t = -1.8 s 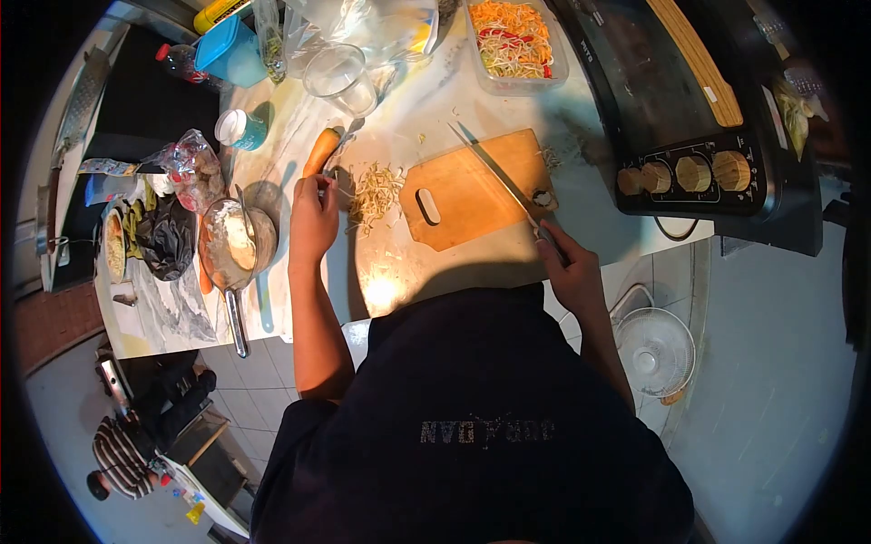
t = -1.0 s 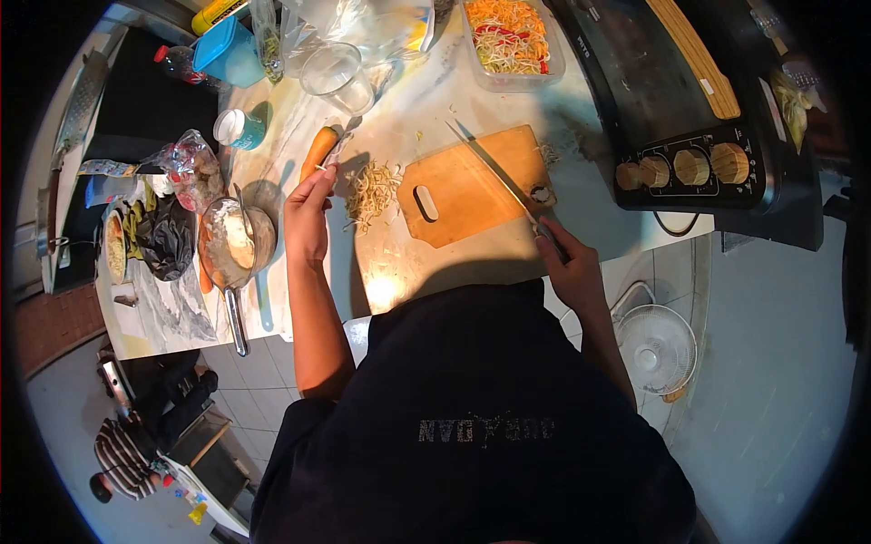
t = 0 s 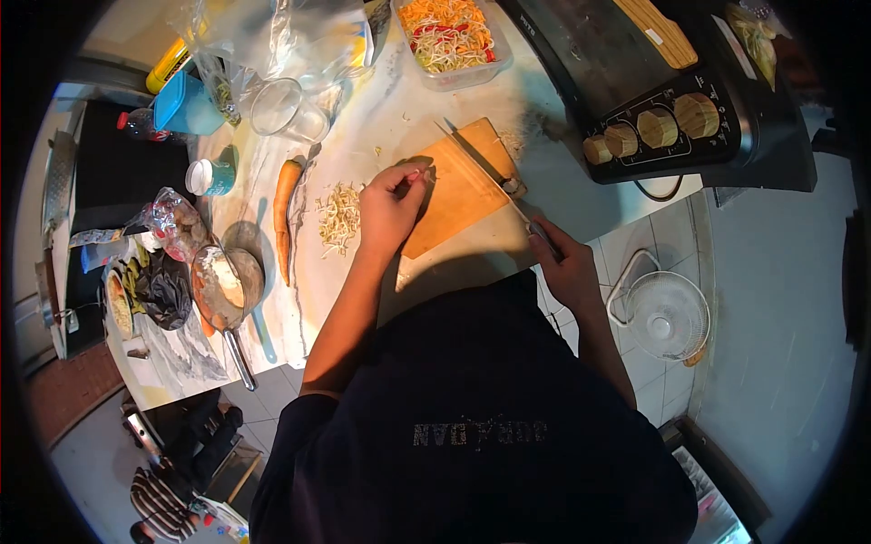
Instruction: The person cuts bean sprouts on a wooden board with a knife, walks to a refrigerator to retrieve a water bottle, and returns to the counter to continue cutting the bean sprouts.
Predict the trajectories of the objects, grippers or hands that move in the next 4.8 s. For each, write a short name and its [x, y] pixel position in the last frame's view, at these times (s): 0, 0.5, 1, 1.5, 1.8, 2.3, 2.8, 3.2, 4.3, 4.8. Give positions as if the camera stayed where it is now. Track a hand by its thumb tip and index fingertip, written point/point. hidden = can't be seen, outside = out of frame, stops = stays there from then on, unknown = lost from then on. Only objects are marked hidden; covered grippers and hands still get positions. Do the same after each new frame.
long kitchen knife: [495, 184] [496, 183] [490, 185] [472, 200] [472, 197] [472, 196] [482, 206] [518, 182] [482, 163] [467, 159]
single bean sprout: [422, 173] [427, 166] [427, 173] [429, 179] [430, 178] [431, 178] [425, 178] [413, 147] hidden hidden
left hand: [423, 171]/[420, 166] [425, 170]/[423, 160] [422, 176]/[413, 171] [427, 181]/[416, 185] [429, 181]/[417, 184] [432, 182]/[421, 185] [426, 181]/[417, 186] [411, 150]/[399, 152] [307, 194]/[307, 176] [307, 218]/[303, 211]
right hand: [532, 235]/[535, 217] [533, 235]/[535, 216] [528, 235]/[530, 218] [510, 244]/[512, 226] [510, 243]/[513, 225] [510, 241]/[513, 224] [521, 253]/[525, 237] [548, 237]/[554, 220] [529, 219]/[532, 200] [518, 211]/[521, 191]

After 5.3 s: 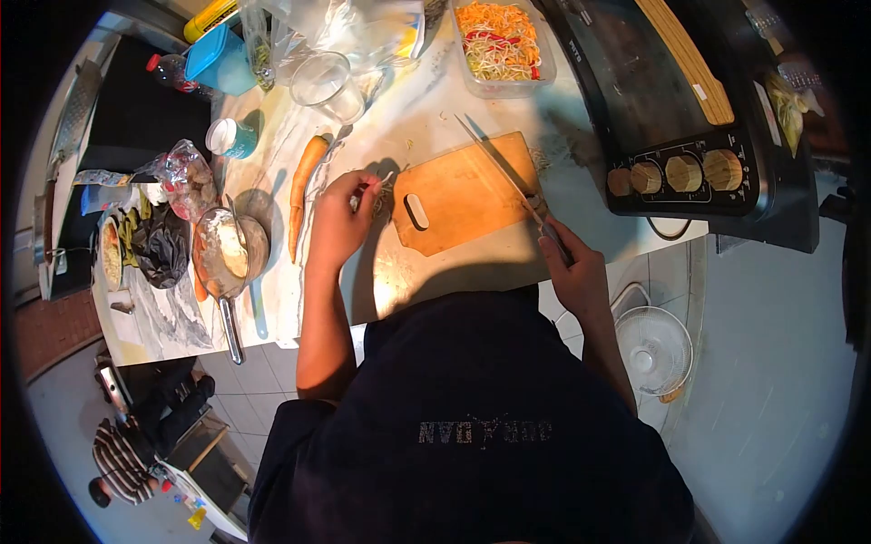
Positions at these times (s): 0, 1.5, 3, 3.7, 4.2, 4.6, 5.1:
long kitchen knife: [508, 177] [538, 169] [515, 181] [511, 194] stops
left hand: [376, 183]/[373, 178] [334, 201]/[326, 191] [449, 177]/[437, 183] [464, 177]/[447, 184] [464, 179]/[450, 187] stops
right hand: [544, 237]/[549, 219] [580, 228]/[577, 209] [558, 236]/[558, 220] [548, 240]/[546, 221] stops

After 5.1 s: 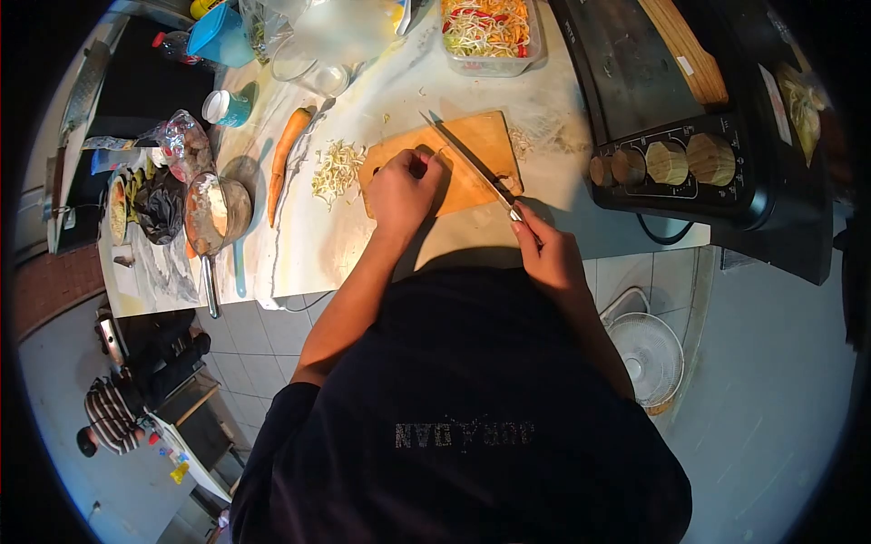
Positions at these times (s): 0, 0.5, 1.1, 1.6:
long kitchen knife: [480, 173] [512, 164] [537, 152] [497, 143]
single bean sprout: [437, 152] [427, 141] [414, 34] hidden
left hand: [435, 156]/[424, 163] [426, 140]/[415, 147] [413, 35]/[409, 38] [321, 162]/[314, 154]
right hand: [515, 224]/[518, 203] [539, 221]/[544, 198] [560, 218]/[564, 200] [535, 207]/[537, 186]

